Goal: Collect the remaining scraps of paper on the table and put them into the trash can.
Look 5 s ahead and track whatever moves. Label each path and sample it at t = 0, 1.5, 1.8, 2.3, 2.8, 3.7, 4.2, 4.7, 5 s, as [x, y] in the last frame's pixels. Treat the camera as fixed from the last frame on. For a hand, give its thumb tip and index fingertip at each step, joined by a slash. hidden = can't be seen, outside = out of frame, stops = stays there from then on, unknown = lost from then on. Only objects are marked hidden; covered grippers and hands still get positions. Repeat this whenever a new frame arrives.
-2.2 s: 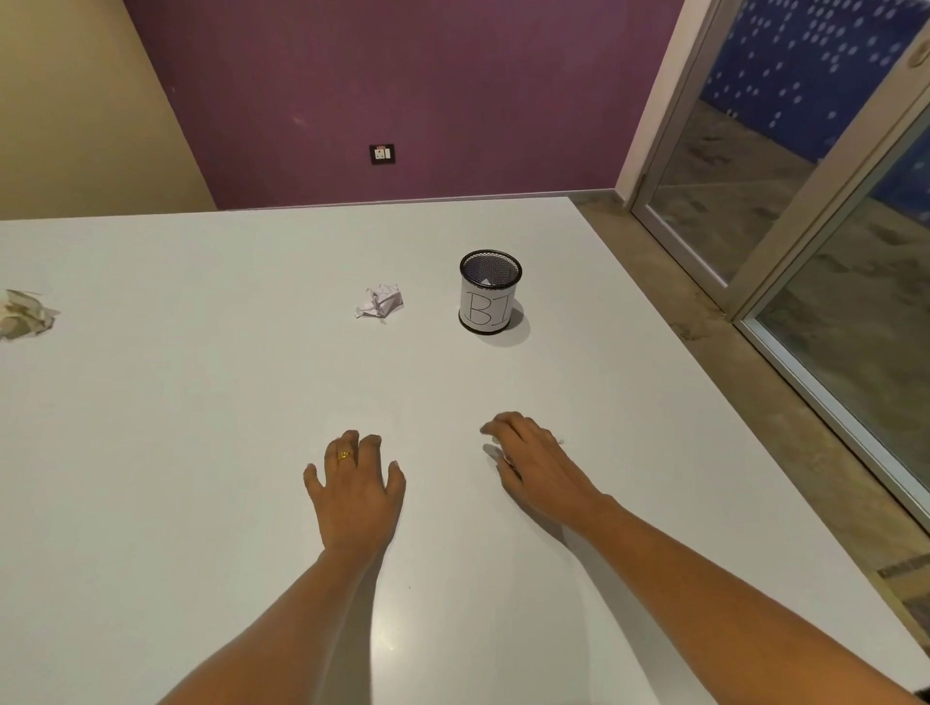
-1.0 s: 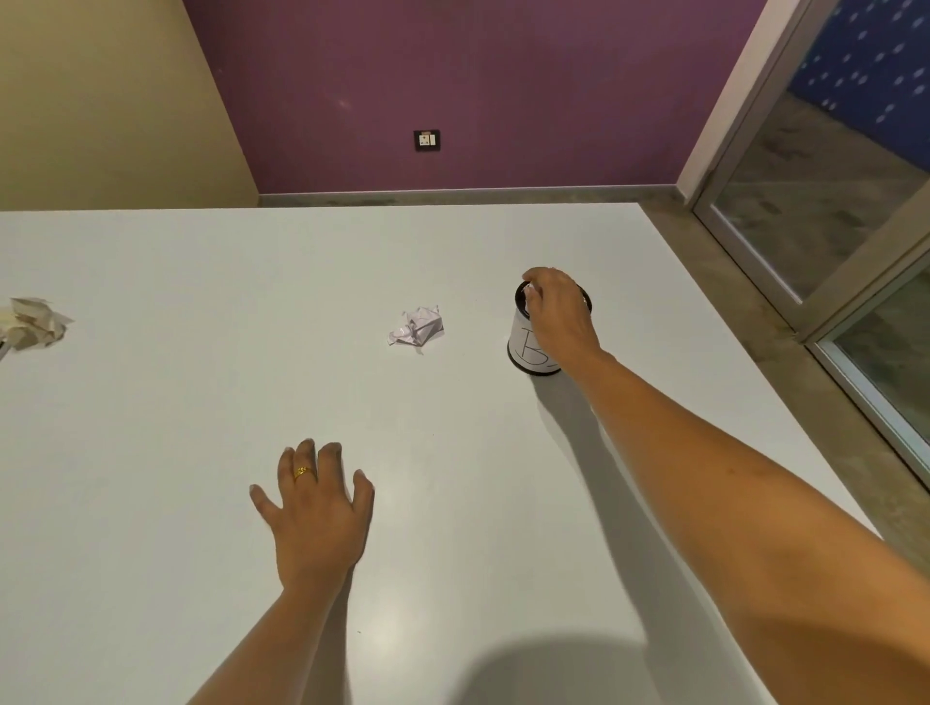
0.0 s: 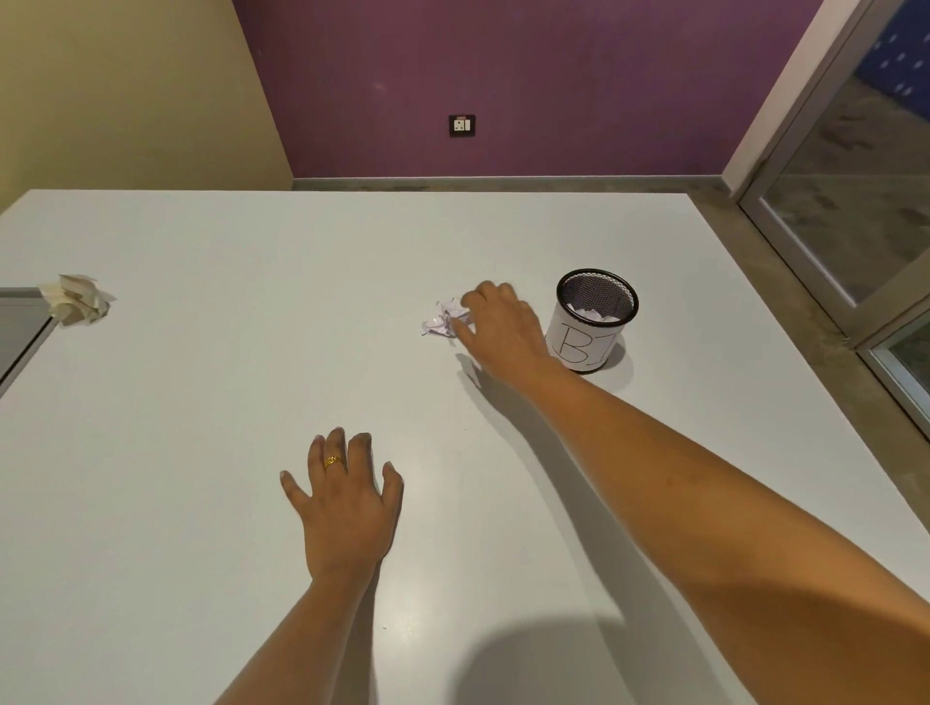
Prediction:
bunch of white paper scraps: [448, 318] [583, 273] [581, 300] [586, 303] stops
right hand: [456, 311]/[467, 301] [586, 275]/[589, 273] [575, 298]/[594, 267] [562, 300]/[581, 303] [454, 329]/[450, 332] [455, 379]/[439, 391] [499, 352]/[479, 339] [585, 289]/[583, 282] [565, 288]/[575, 325]

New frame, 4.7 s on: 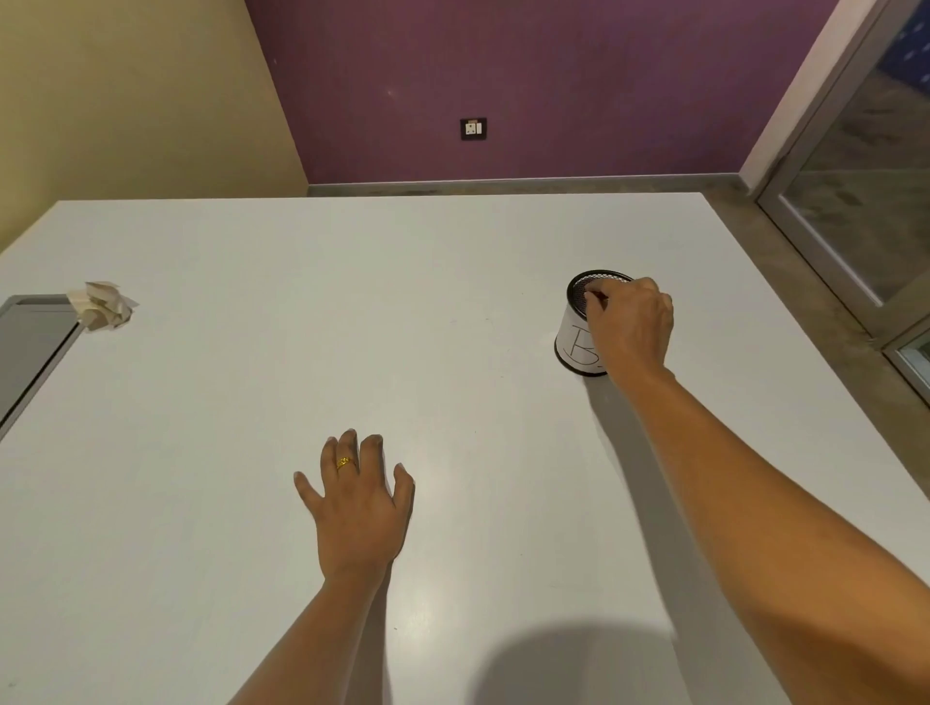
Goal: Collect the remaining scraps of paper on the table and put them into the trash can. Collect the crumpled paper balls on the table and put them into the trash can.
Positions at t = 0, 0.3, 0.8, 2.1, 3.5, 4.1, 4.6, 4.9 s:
crumpled beige paper ball: [100, 305] [100, 305] [100, 305] [100, 305] [332, 372] [587, 276] [594, 291] hidden
left hand: [397, 471]/[376, 458] [397, 471]/[377, 458] [394, 474]/[378, 446] [125, 459]/[105, 434] [167, 466]/[147, 441] [402, 467]/[385, 436] [407, 470]/[387, 446] [406, 470]/[386, 447]
right hand: [597, 290]/[595, 283] [576, 289]/[587, 326] [550, 295]/[560, 290] [99, 330]/[69, 277] [322, 377]/[312, 343] [584, 299]/[592, 264] [581, 308]/[602, 296] [553, 310]/[597, 331]

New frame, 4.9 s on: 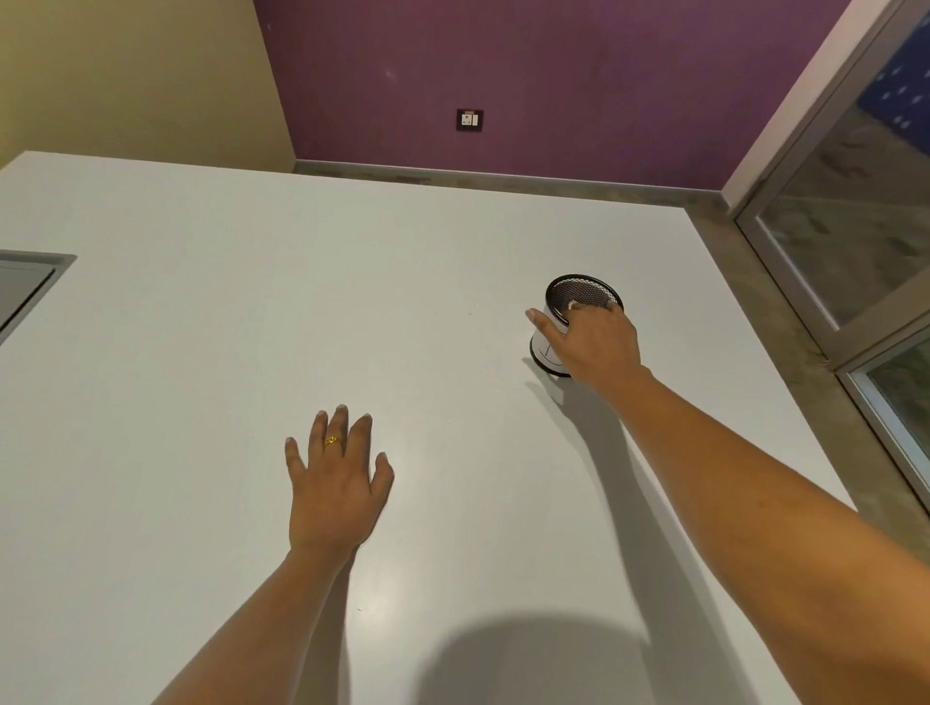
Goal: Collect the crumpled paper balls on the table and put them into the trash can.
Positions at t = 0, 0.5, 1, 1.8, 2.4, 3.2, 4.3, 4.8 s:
left hand: [380, 456]/[361, 433] [379, 456]/[361, 431] [380, 457]/[362, 431] [381, 457]/[361, 434] [380, 457]/[363, 424] [256, 633]/[260, 568] outside outside
right hand: [535, 311]/[574, 335] [517, 305]/[571, 343] [541, 308]/[567, 311] [537, 327]/[578, 338] [562, 320]/[580, 327] [395, 474]/[408, 473] outside outside

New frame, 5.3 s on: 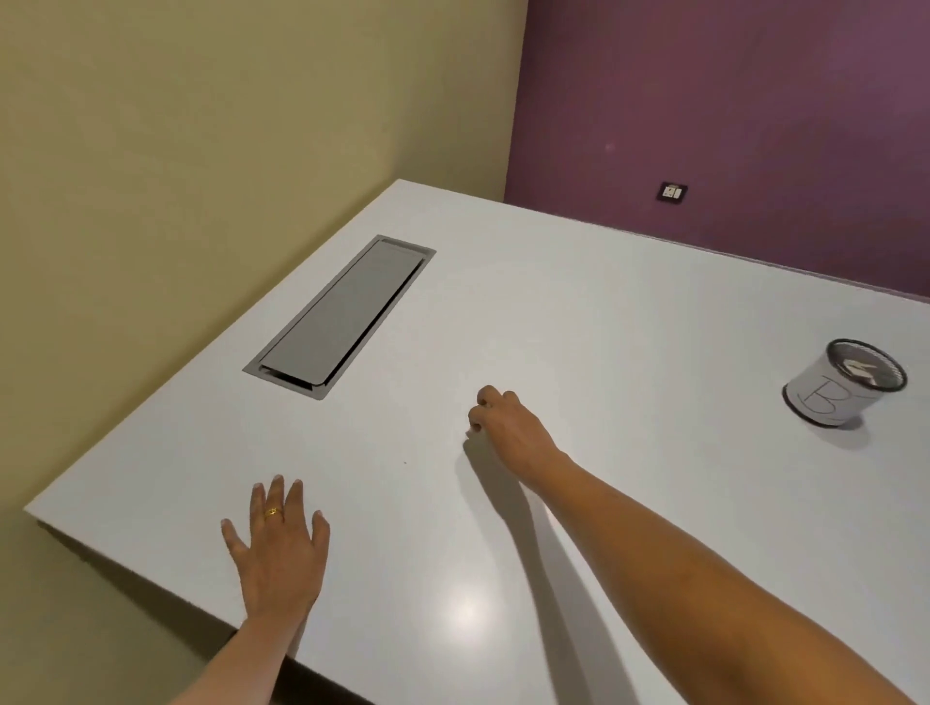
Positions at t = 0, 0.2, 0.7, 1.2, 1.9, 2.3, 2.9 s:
crumpled beige paper ball: [524, 422] [598, 417] [800, 406] [888, 350] [836, 361] [832, 372] hidden
left hand: [314, 519]/[294, 494] [415, 487]/[392, 462] [609, 468]/[579, 440] [661, 446]/[630, 419] [665, 450]/[630, 429] stops
right hand: [491, 422]/[486, 426] [585, 426]/[576, 422] [840, 421]/[807, 410] [884, 373]/[880, 350] [867, 361]/[844, 365] [860, 372]/[834, 367] [856, 371]/[831, 366]

